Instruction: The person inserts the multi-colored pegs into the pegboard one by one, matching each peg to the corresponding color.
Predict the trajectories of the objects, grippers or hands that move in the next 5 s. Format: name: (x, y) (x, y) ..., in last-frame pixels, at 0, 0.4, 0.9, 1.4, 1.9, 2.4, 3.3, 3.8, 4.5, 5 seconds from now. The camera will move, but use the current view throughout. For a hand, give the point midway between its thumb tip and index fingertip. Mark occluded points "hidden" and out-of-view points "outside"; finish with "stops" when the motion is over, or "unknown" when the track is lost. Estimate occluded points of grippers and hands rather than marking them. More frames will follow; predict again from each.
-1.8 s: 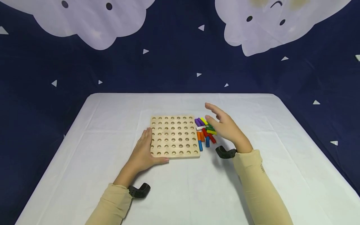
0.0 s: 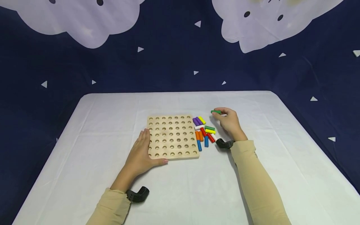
green wooden peg: (216, 112) (209, 110) (188, 110) (183, 113) stops
green wooden peg: (210, 128) (210, 128) (210, 128) (210, 128) (210, 128) (210, 128) (213, 123) (215, 122) (212, 113) (199, 111)
right hand: (214, 111) (205, 110) (185, 114) (181, 117) (186, 113) (211, 122) (211, 125) (212, 122) (209, 114) (195, 114)

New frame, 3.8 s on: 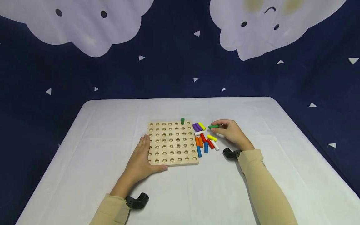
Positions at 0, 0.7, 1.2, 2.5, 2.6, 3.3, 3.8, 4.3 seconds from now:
green wooden peg: (214, 127) (211, 119) (198, 117) (189, 120) stops
yellow wooden peg: (212, 137) (212, 137) (212, 137) (212, 137) (212, 137) (213, 132) (210, 125) (195, 122)
right hand: (212, 128) (208, 120) (194, 120) (192, 119) (198, 121) (210, 134) (209, 126) (195, 122)

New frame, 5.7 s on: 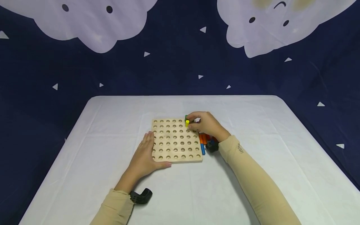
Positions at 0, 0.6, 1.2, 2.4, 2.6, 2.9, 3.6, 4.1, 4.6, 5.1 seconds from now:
yellow wooden peg: (207, 124) (207, 124) (207, 123) (204, 119) (198, 120) (196, 121) stops
right hand: (187, 123) (206, 122) (206, 123) (204, 121) (199, 121) (195, 124) (194, 125) (204, 121) (204, 121) (204, 124)

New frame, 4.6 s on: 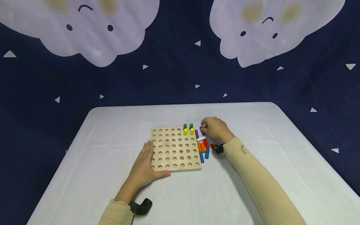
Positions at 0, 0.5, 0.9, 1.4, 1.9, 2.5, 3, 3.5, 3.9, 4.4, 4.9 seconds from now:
purple wooden peg: (201, 129) (202, 129) (200, 129) (196, 129) (188, 134) (186, 137) stops
right hand: (202, 128) (201, 131) (200, 132) (195, 131) (187, 137) (187, 134) (196, 131) (196, 134) (198, 134) (197, 131) (193, 137)

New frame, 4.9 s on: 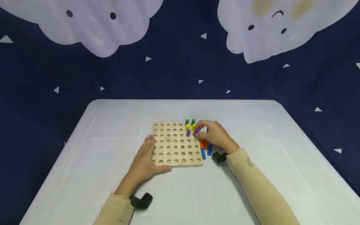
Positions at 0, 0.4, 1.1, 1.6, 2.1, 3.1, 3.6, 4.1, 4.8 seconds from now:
red wooden peg: (211, 140) (211, 140) (211, 140) (215, 140) (213, 136) (196, 136) (189, 137) stops
right hand: (195, 133) (194, 134) (210, 131) (214, 140) (212, 138) (196, 138) (188, 139) (189, 140) (217, 138)

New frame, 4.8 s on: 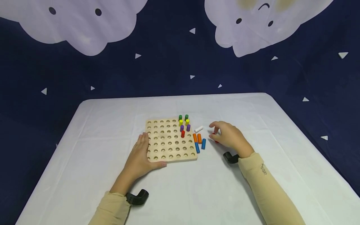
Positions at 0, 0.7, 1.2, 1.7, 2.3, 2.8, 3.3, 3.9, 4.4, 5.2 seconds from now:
red wooden peg: (215, 137) (209, 130) (197, 131) (190, 132) (190, 132) (190, 133) (189, 134) (189, 134) (189, 134) hidden
white wooden peg: hidden hidden hidden hidden hidden hidden hidden (216, 134) (207, 131) (185, 139)
right hand: (210, 132) (208, 132) (196, 132) (188, 135) (188, 135) (188, 135) (211, 126) (214, 136) (207, 133) (183, 141)

